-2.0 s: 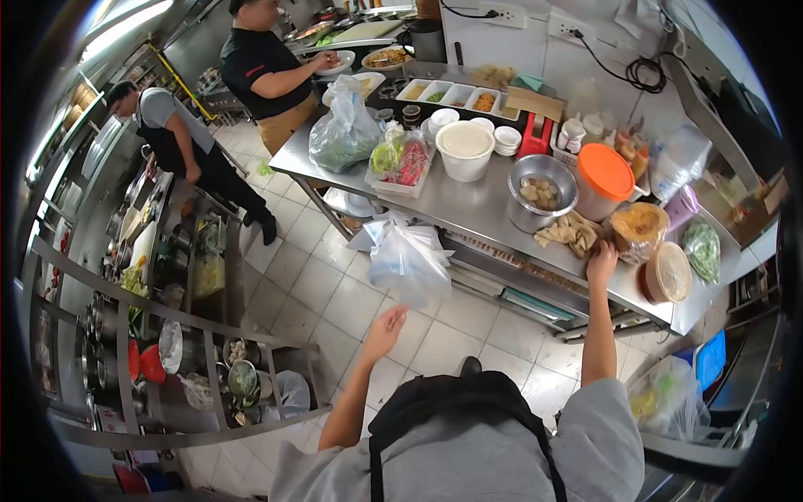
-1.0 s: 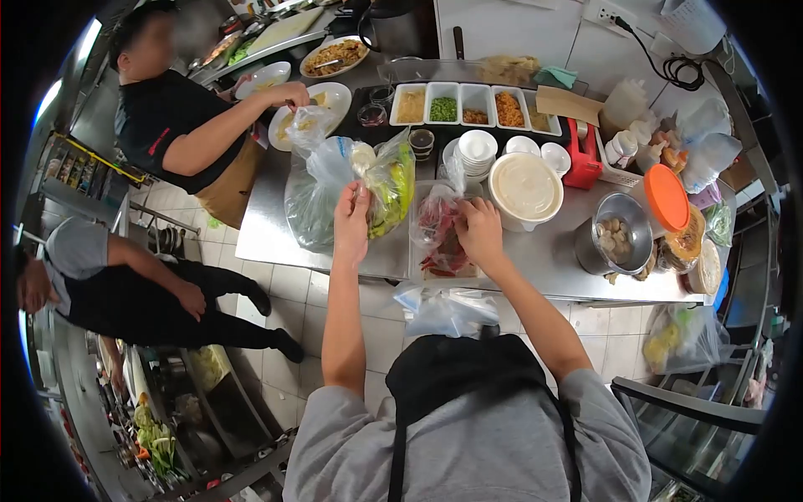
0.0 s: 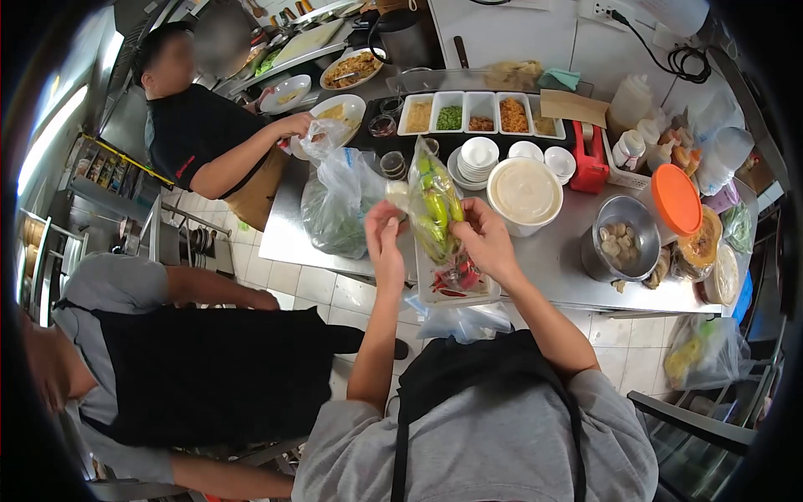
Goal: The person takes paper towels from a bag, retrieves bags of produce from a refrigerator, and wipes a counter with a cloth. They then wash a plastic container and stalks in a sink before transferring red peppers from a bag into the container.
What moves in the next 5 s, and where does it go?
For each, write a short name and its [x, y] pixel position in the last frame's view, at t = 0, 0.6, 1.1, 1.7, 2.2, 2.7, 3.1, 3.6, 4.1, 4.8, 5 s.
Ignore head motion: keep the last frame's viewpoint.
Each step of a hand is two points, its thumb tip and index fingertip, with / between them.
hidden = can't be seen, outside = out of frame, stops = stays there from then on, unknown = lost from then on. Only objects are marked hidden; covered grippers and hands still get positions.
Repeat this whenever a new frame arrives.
clear bag of green peppers: [434, 207] [450, 249] [451, 278] [449, 247] [449, 266] [443, 268] [443, 264] [439, 267] [430, 256] [404, 231] [380, 229]
left hand: [391, 217]/[389, 201] [441, 246]/[437, 234] [443, 272]/[436, 266] [432, 256]/[428, 246] [437, 252]/[434, 246] [438, 252]/[432, 241] [433, 248]/[429, 237] [429, 244]/[427, 225] [419, 232]/[422, 227] [375, 220]/[370, 212] [326, 228]/[313, 208]
right hand: [450, 222]/[454, 212] [460, 242]/[463, 240] [457, 265]/[457, 259] [472, 223]/[466, 224] [459, 241]/[455, 217] [451, 233]/[454, 224] [449, 229]/[447, 227] [437, 229]/[431, 224] [438, 213]/[428, 200] [445, 192]/[441, 181] [454, 195]/[450, 184]

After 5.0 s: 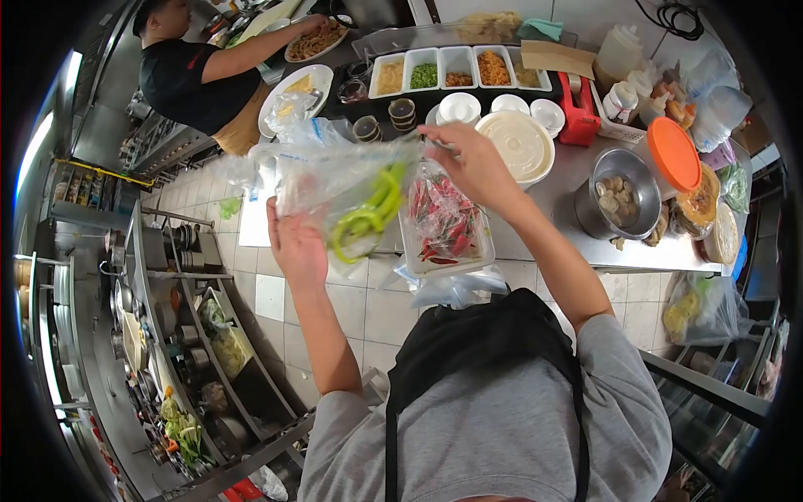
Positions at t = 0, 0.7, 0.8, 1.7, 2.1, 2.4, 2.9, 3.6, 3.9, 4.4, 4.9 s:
clear bag of green peppers: [355, 201] [346, 184] [342, 169] [403, 169] [413, 181] [505, 184] [700, 218] hidden hidden hidden hidden
clear bag of red peppers: [443, 213] [436, 158] [437, 153] [463, 201] [468, 234] [465, 253] [703, 319] hidden hidden hidden hidden
white plastic basket tray: [449, 245] [449, 245] [449, 245] [453, 234] [520, 280] [592, 348] [736, 375] [774, 337] [778, 313] hidden hidden
glass refrigerator door: hidden hidden hidden [701, 424] [701, 424] [701, 424] [701, 424] [720, 428] [702, 484] [687, 479] hidden
left hand: [295, 208]/[279, 188] [317, 186]/[307, 176] [314, 175]/[304, 168] [427, 212]/[406, 186] [429, 228]/[403, 196] [422, 244]/[397, 215] [673, 261]/[675, 222] unknown
right hand: [434, 154]/[429, 144] [458, 105]/[452, 107] [470, 94]/[462, 96] [471, 219]/[479, 202] [499, 273]/[500, 254] [539, 315]/[540, 285] [719, 337]/[720, 330] [699, 354]/[700, 356] [694, 356]/[694, 362] [681, 380]/[677, 384] [726, 377]/[722, 380]

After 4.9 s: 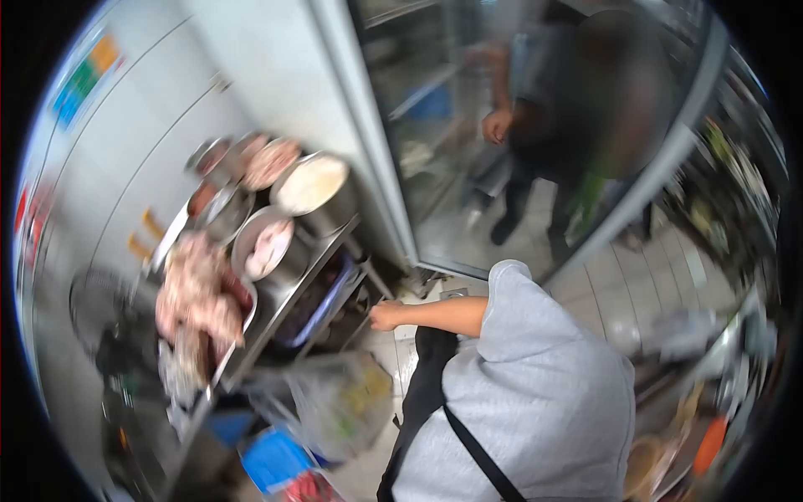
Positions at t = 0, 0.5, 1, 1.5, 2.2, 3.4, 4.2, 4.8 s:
clear bag of red peppers: hidden hidden hidden outside outside hidden outside [129, 498]
white plastic basket tray: hidden hidden hidden outside outside hidden outside [127, 498]
right hand: [378, 325]/[381, 320] [684, 246]/[701, 226] [613, 293]/[615, 292] [199, 476]/[199, 478] unknown

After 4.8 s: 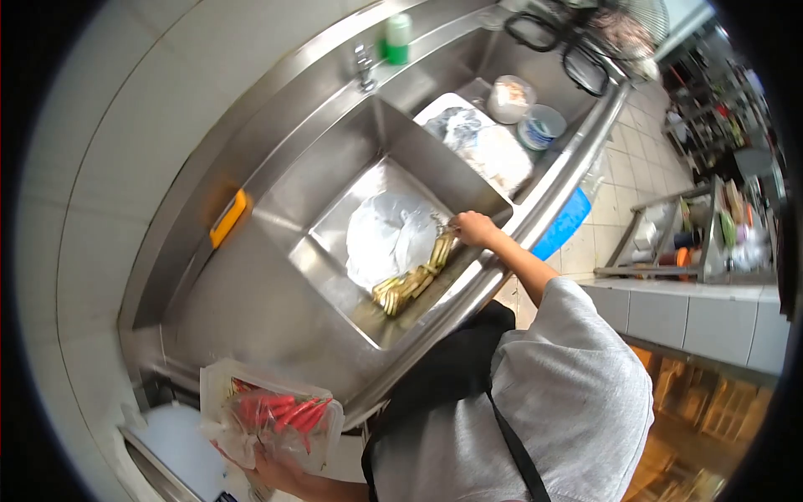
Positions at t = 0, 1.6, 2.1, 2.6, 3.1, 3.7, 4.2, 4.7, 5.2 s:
clear bag of red peppers: [279, 414] hidden hidden hidden hidden hidden hidden [299, 386] [299, 386]
white plastic basket tray: [270, 417] hidden hidden hidden hidden hidden hidden [323, 384] [323, 384]
tan wiping cloth: hidden hidden hidden hidden [752, 177] [737, 200] [719, 150] [701, 159] [699, 181]
left hand: [252, 441]/[228, 439] [560, 232]/[540, 227] [669, 224]/[662, 219] [690, 159]/[685, 154] [651, 136]/[648, 137] [676, 108]/[674, 109] [712, 151]/[712, 156] [690, 161]/[688, 164] [682, 189]/[672, 197]
right hand: [456, 230]/[452, 223] [642, 247]/[640, 246] [689, 215]/[690, 216] [717, 213]/[714, 213] [732, 170]/[730, 169] [737, 190]/[739, 193] [714, 154]/[711, 154] [678, 167]/[673, 165] [671, 194]/[673, 203]

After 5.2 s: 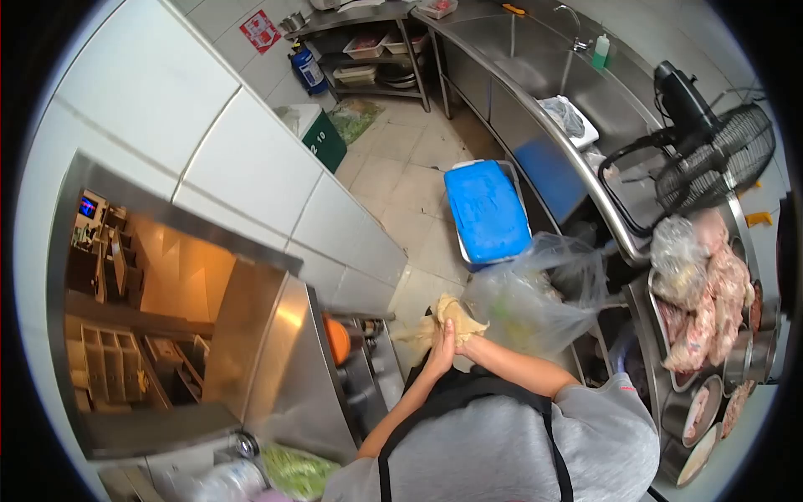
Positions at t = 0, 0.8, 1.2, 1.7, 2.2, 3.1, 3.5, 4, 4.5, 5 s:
tan wiping cloth: [452, 323] [422, 68] outside outside outside outside outside [368, 4] [359, 2] [396, 6]
white towel: hidden [364, 4] [364, 4] [364, 4] [364, 4] [363, 4] outside [316, 2] [315, 5] [294, 6]
left hand: [450, 321]/[444, 311] [380, 136]/[380, 140] [362, 77]/[364, 81] [355, 43]/[356, 44] [342, 23]/[343, 24] [342, 5]/[339, 7] outside outside [311, 4]/[309, 4] [288, 6]/[285, 6]
right hand: [451, 304]/[436, 302] [449, 104]/[447, 107] [434, 5]/[432, 6] [379, 5]/[387, 2] [380, 6]/[383, 5] outside outside [377, 6]/[379, 3] [367, 11]/[366, 6] [399, 10]/[402, 7]

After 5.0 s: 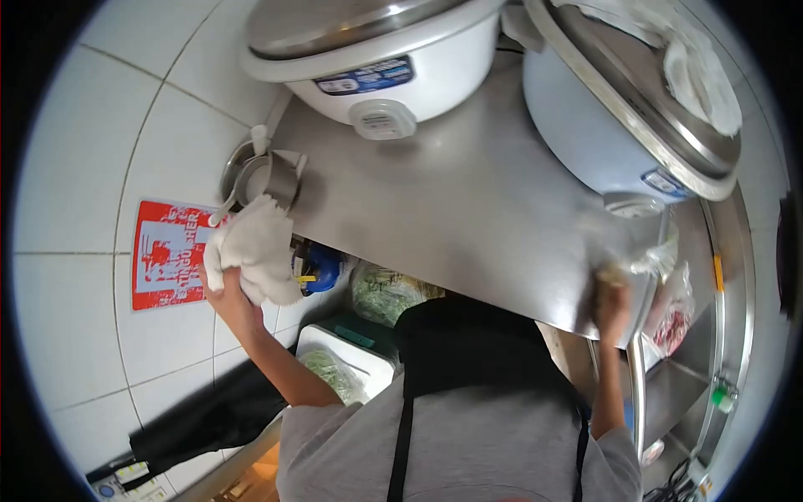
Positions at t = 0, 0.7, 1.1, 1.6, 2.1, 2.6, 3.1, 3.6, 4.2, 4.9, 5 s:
tan wiping cloth: [611, 279] [326, 230] [282, 106] [432, 238] [493, 201] [587, 312] [697, 402] [704, 392] [720, 309] [707, 306] [707, 306]
white towel: [255, 251] [261, 311] [298, 280] [342, 165] [340, 175] stops
thin white plastic bag: [645, 358] [645, 358] [645, 358] [645, 358] [645, 358] [645, 358] [645, 358] [645, 358] [645, 358] [651, 352] [678, 360]
left hand: [233, 259]/[216, 245] [246, 319]/[234, 320] [276, 286]/[259, 293] [321, 173]/[301, 171] [439, 188]/[416, 159] [581, 276]/[590, 254] [681, 399]/[688, 392] [702, 371]/[708, 366] [698, 345]/[700, 346] [674, 387]/[677, 378] [669, 373]/[678, 357]
right hand: [611, 292]/[620, 277] [319, 234]/[306, 223] [291, 105]/[287, 99] [423, 242]/[411, 222] [472, 194]/[470, 180] [585, 315]/[593, 300] [699, 406]/[704, 402] [717, 394]/[720, 388] [738, 334]/[738, 323] [659, 361]/[661, 356] [690, 368]/[689, 363]

